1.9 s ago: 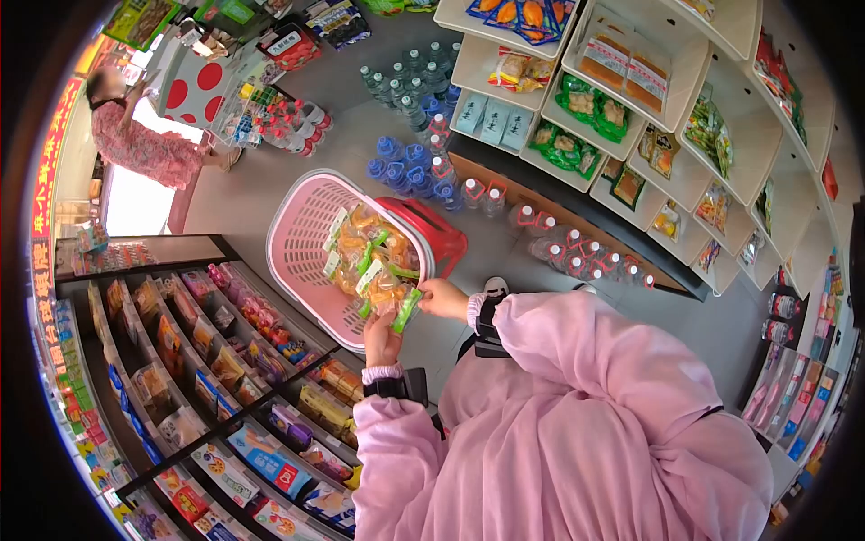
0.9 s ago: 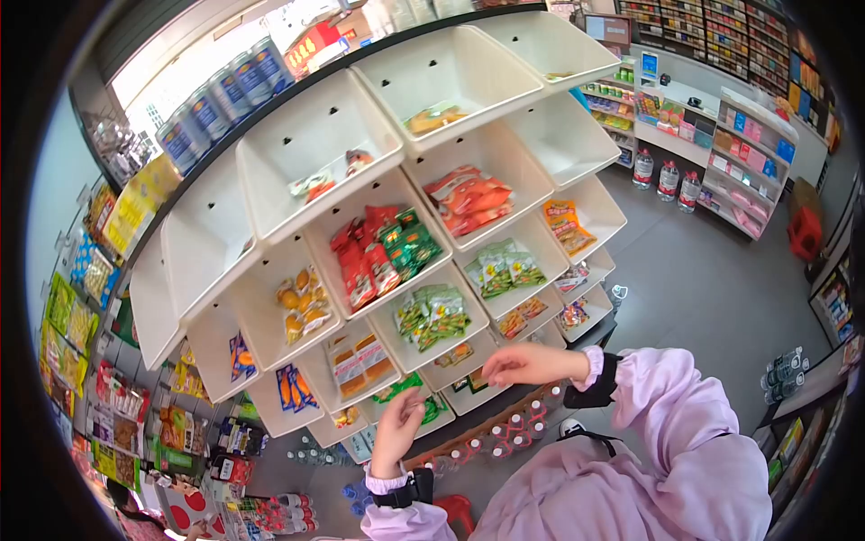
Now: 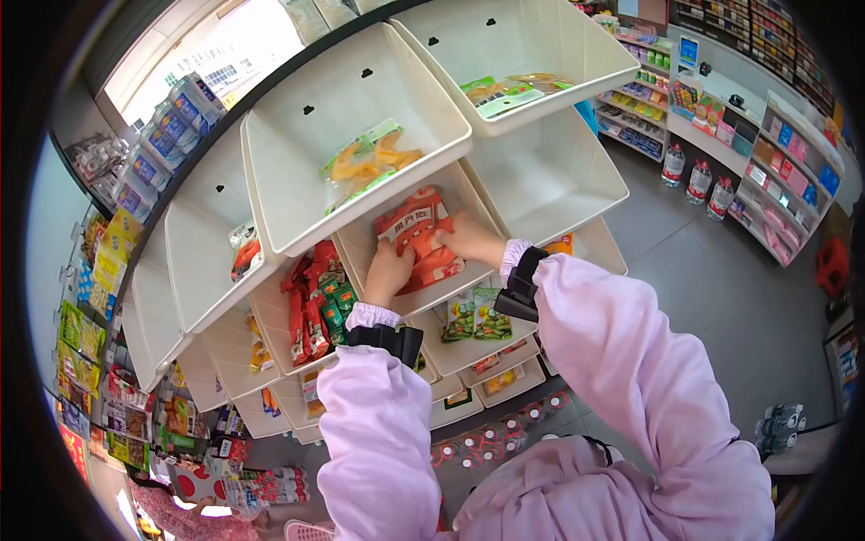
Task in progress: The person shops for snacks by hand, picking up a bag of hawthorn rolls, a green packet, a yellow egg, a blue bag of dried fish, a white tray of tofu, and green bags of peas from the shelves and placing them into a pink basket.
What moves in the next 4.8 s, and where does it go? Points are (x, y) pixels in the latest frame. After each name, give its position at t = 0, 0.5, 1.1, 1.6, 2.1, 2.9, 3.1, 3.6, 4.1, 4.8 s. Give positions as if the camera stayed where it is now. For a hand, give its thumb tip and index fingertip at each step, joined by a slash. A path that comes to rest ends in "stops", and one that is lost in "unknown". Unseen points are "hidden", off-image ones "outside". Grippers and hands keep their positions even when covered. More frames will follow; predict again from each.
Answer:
orange hawthorn roll bag: (416, 231) (416, 232) (402, 377) (370, 471) (330, 526) outside outside stops
left hand: (408, 249)/(386, 236) (401, 255)/(376, 232) (401, 426)/(389, 397) (355, 493)/(358, 479) (326, 540)/(327, 535) outside outside (315, 470)/(317, 463) (355, 376)/(354, 357) (418, 294)/(417, 286)
right hand: (437, 233)/(455, 223) (437, 235)/(442, 215) (453, 421)/(454, 367) (399, 490)/(393, 477) (349, 537)/(346, 530) outside (354, 539)/(351, 536) (367, 495)/(361, 490) (416, 366)/(405, 353) (432, 244)/(433, 242)

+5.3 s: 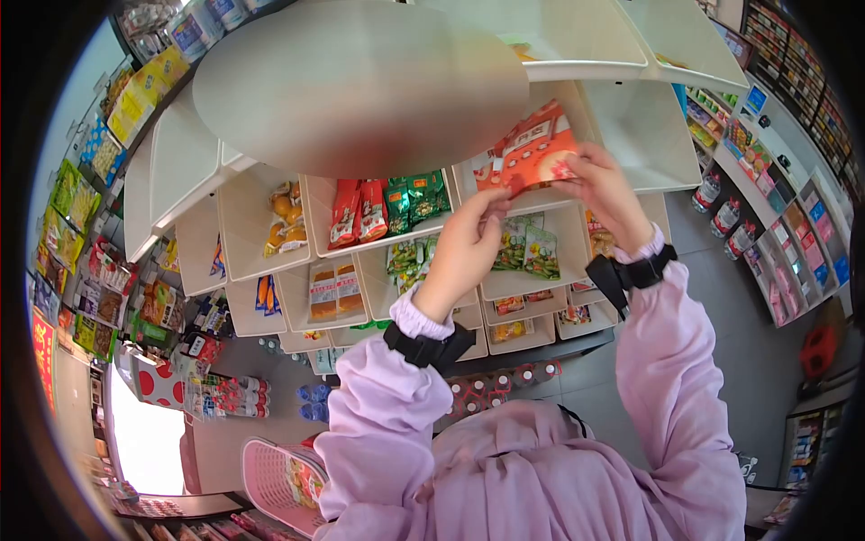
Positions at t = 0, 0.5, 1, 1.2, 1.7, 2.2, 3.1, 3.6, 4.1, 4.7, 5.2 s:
orange hawthorn roll bag: (305, 483) (305, 483) (305, 483) (305, 483) (305, 483) (284, 471) (292, 473) stops
orange hawthorn roll bag: (528, 153) (481, 312) (330, 421) (313, 457) (307, 491) stops
small green packet: hidden hidden hidden hidden hidden hidden hidden (396, 212) (399, 179) (381, 231) (306, 390)
left hand: (494, 218)/(502, 192) (441, 363)/(454, 336) (313, 452)/(313, 434) (300, 485)/(299, 474) (289, 508)/(291, 501) (298, 489)/(296, 494) (349, 398)/(354, 384) (387, 276)/(393, 253) (404, 222)/(402, 186) (364, 228)/(388, 218) (325, 396)/(332, 383)
right hand: (572, 157)/(566, 155) (551, 353)/(545, 345) (351, 434)/(351, 432) (325, 466)/(328, 464) (296, 486)/(300, 488) (300, 486)/(301, 485) (392, 409)/(385, 406) (435, 266)/(427, 257) (435, 202)/(434, 205) (404, 223)/(401, 204) (343, 401)/(337, 380)

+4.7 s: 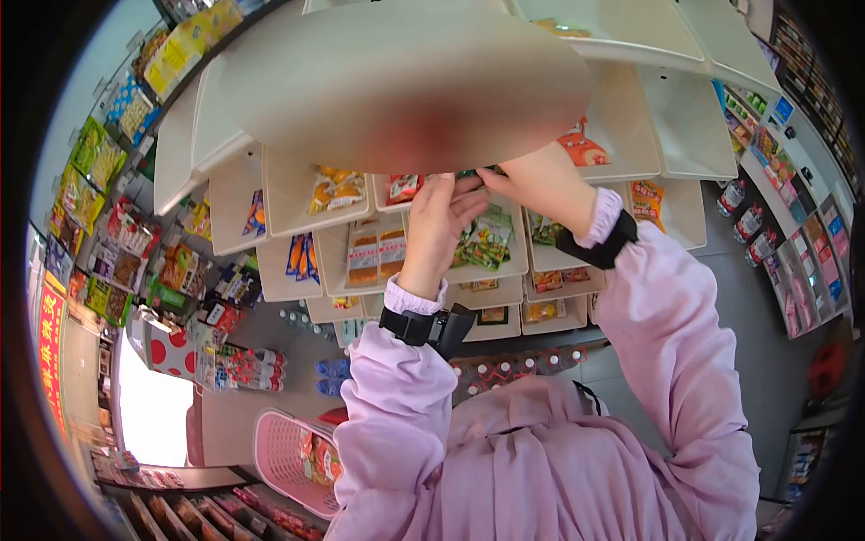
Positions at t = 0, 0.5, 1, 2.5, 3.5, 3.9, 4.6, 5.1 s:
small green packet: (469, 176) (355, 348) (322, 446) hidden hidden hidden hidden hidden
small green packet: hidden hidden hidden hidden (462, 143) (459, 150) (455, 150) (421, 331)
left hand: (446, 174)/(466, 170) (372, 358)/(380, 343) (332, 452)/(334, 443) (317, 434)/(314, 422) (440, 201)/(448, 174) (444, 206)/(450, 179) (442, 201)/(438, 175) (424, 341)/(422, 326)
right hand: (489, 172)/(488, 154) (394, 362)/(389, 339) (341, 449)/(344, 443) (352, 436)/(349, 432) (479, 179)/(482, 172) (459, 174)/(465, 150) (465, 160)/(474, 139) (440, 339)/(437, 328)

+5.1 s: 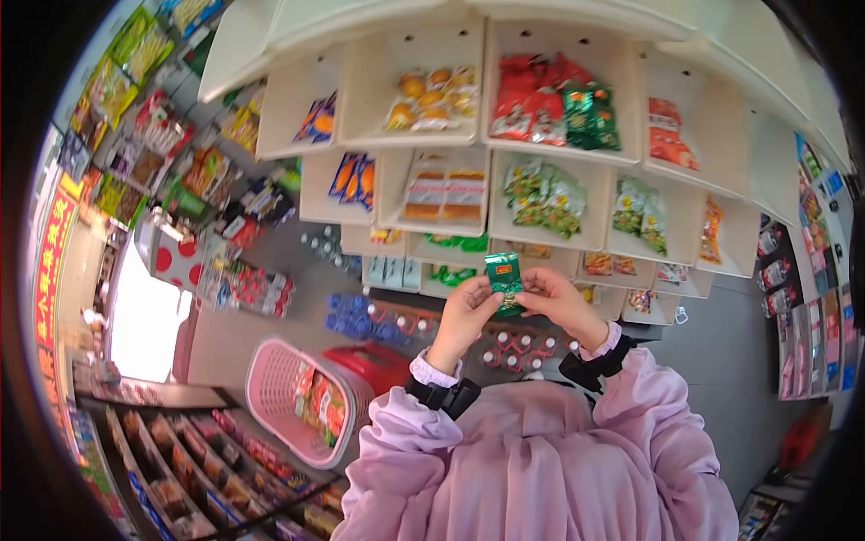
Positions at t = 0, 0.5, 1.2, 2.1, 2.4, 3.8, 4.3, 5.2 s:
small green packet: (506, 284) (348, 357) (296, 376) hidden hidden hidden hidden hidden
small red packet: hidden hidden hidden (514, 117) (514, 117) (408, 332) (337, 396) (314, 380)
left hand: (501, 295)/(501, 279) (354, 375)/(356, 358) (301, 385)/(302, 383) (338, 256)/(343, 247) (445, 197)/(455, 174) (399, 343)/(406, 335) (332, 403)/(338, 400) (325, 381)/(328, 376)
right hand: (520, 297)/(516, 284) (366, 366)/(368, 362) (313, 400)/(315, 392) (473, 197)/(477, 178) (540, 131)/(546, 134) (419, 337)/(418, 331) (346, 399)/(348, 395) (351, 367)/(348, 362)

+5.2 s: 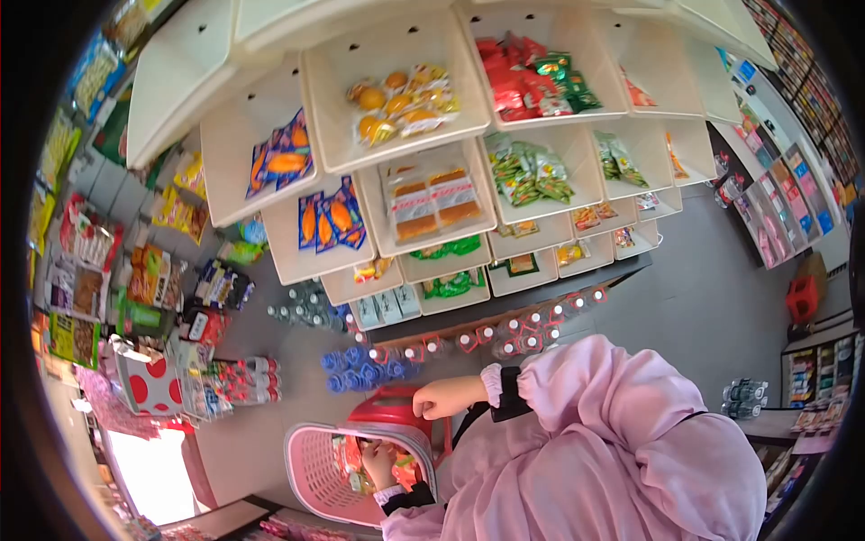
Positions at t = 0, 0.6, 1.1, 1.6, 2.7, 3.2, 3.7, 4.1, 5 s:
small red packet: (545, 97) (545, 97) (546, 88) (541, 124) (375, 474) (373, 462) hidden hidden hidden
packaged yellow egg: hidden hidden hidden hidden hidden (420, 119) (420, 119) (417, 119) (410, 134)
left hand: (383, 446)/(382, 439) (535, 213)/(530, 201) (573, 106)/(561, 88) (568, 142)/(540, 116) (377, 481)/(376, 473) (344, 462)/(346, 458) (307, 420)/(300, 414) (363, 208)/(357, 187) (357, 176)/(386, 173)
right hand: (428, 417)/(420, 414) (591, 113)/(588, 99) (579, 102)/(584, 100) (589, 134)/(583, 115) (393, 472)/(385, 467) (380, 467)/(369, 461) (371, 285)/(354, 274) (449, 105)/(442, 104) (443, 129)/(449, 119)

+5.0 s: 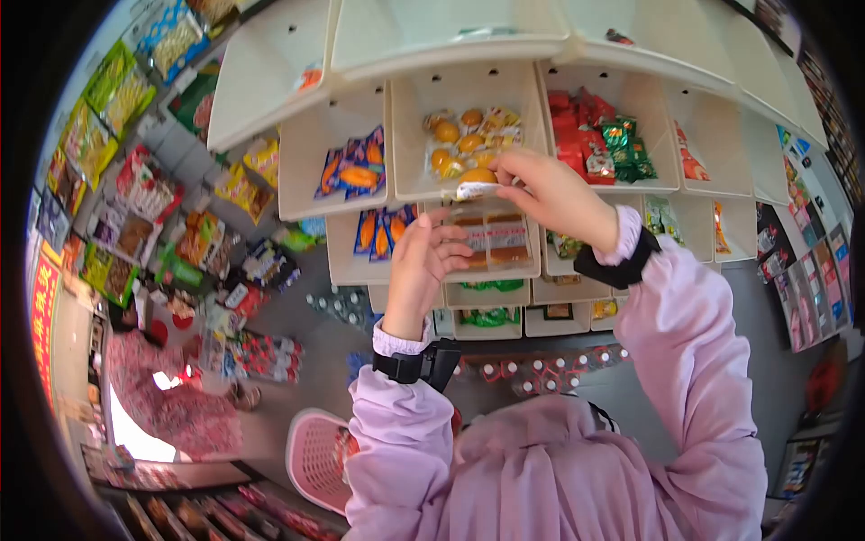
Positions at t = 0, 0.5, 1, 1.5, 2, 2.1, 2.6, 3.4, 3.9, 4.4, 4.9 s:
packaged yellow egg: (477, 181) (436, 397) (389, 480) (405, 486) hidden hidden hidden hidden hidden hidden hidden
packaged yellow egg: hidden hidden hidden hidden (448, 170) (448, 170) (455, 168) (450, 234) (419, 427) (374, 466) (372, 448)
left hand: (425, 216)/(451, 216) (427, 402)/(423, 386) (384, 485)/(379, 474) (406, 486)/(402, 478) (396, 448)/(390, 435) (394, 427)/(387, 410) (449, 240)/(452, 217) (451, 250)/(438, 223) (413, 430)/(417, 420) (372, 467)/(373, 466) (373, 450)/(368, 446)
right hand: (507, 191)/(514, 183) (441, 395)/(441, 382) (389, 476)/(383, 467) (404, 458)/(399, 454) (443, 405)/(437, 395) (456, 371)/(447, 360) (471, 167)/(467, 157) (470, 226)/(467, 223) (423, 421)/(421, 417) (388, 476)/(380, 465) (389, 449)/(383, 441)

